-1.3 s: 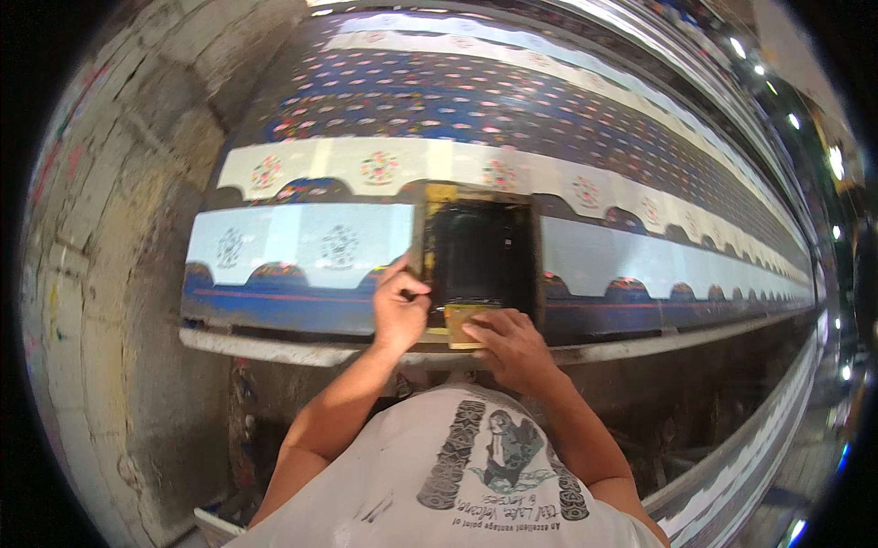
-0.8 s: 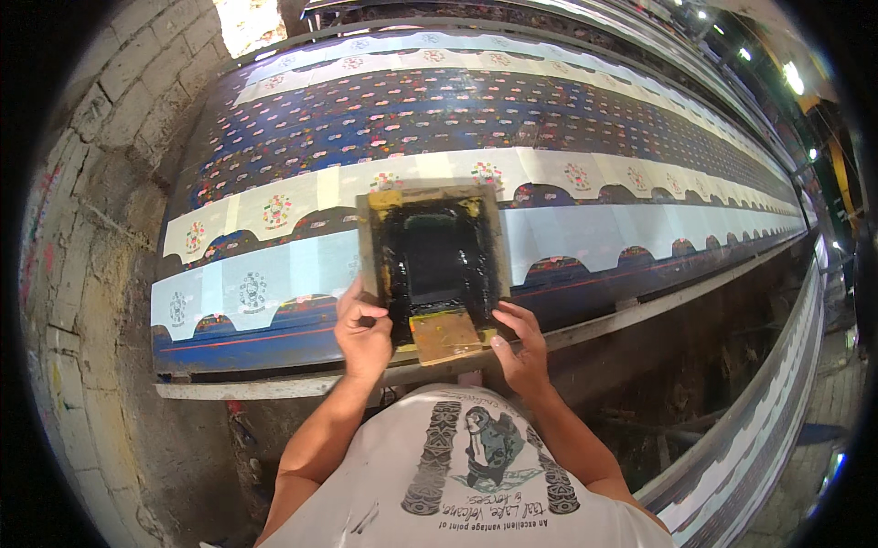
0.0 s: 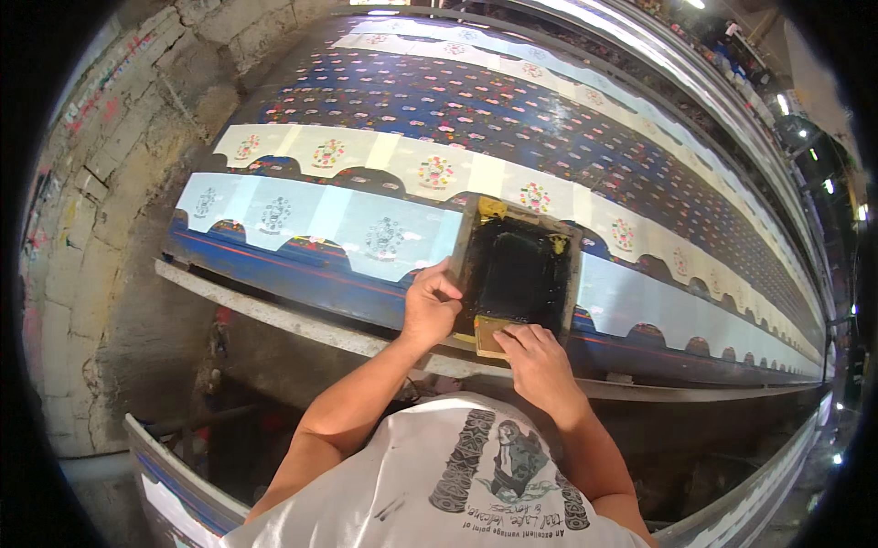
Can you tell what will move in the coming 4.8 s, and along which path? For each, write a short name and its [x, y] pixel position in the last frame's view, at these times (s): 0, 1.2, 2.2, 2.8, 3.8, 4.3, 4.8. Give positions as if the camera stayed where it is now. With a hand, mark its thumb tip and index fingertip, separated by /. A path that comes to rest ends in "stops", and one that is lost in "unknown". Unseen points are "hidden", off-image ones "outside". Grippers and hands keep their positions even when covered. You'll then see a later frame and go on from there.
wooden screen printing frame with black ink: [517, 277] [512, 276] [605, 301] [610, 297] [612, 303] [612, 304] [661, 317]
small wooden squeegee: [499, 337] [498, 320] [593, 353] [606, 353] [610, 328] [603, 354] [652, 364]
left hand: [455, 304]/[454, 298] [457, 286]/[456, 257] [548, 320]/[556, 310] [557, 323]/[562, 304] [569, 322]/[574, 294] [555, 325]/[571, 302] [616, 338]/[631, 328]
right hand: [510, 360]/[500, 335] [516, 344]/[496, 316] [622, 377]/[631, 357] [617, 370]/[611, 353] [623, 346]/[611, 326] [625, 370]/[631, 350] [674, 378]/[680, 363]

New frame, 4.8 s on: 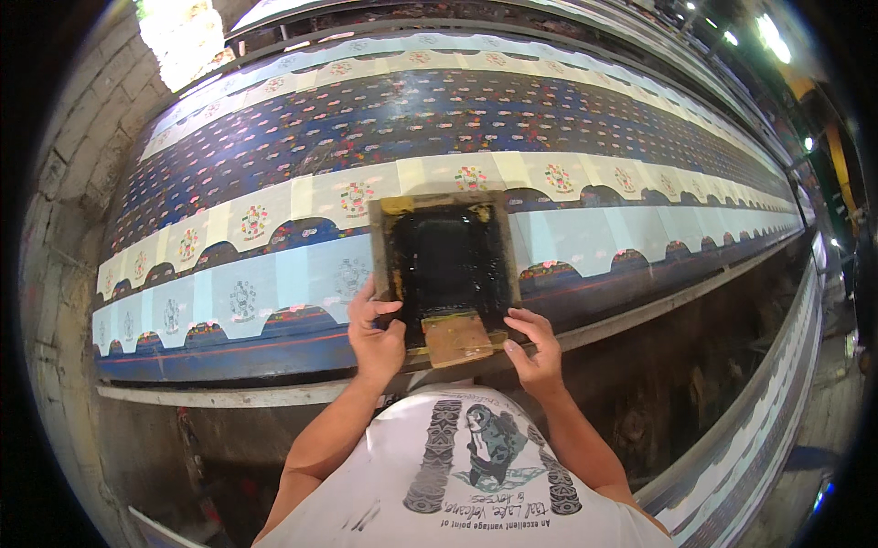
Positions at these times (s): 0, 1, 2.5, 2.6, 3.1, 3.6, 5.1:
wooden screen printing frame with black ink: [444, 275] [487, 270] [521, 262] [546, 258] [589, 253] [590, 253] [612, 249]
small wooden squeegee: [456, 338] [492, 272] [532, 325] [557, 317] [598, 304] [601, 261] [623, 301]
left hand: [395, 322]/[398, 307] [441, 309]/[429, 278] [469, 310]/[471, 292] [496, 304]/[502, 286] [548, 293]/[549, 282] [557, 285]/[550, 261] [576, 288]/[586, 273]
right hand: [507, 343]/[508, 320] [514, 272]/[493, 262] [577, 330]/[577, 309] [598, 324]/[597, 304] [619, 321]/[619, 303] [618, 259]/[605, 251] [651, 306]/[649, 289]

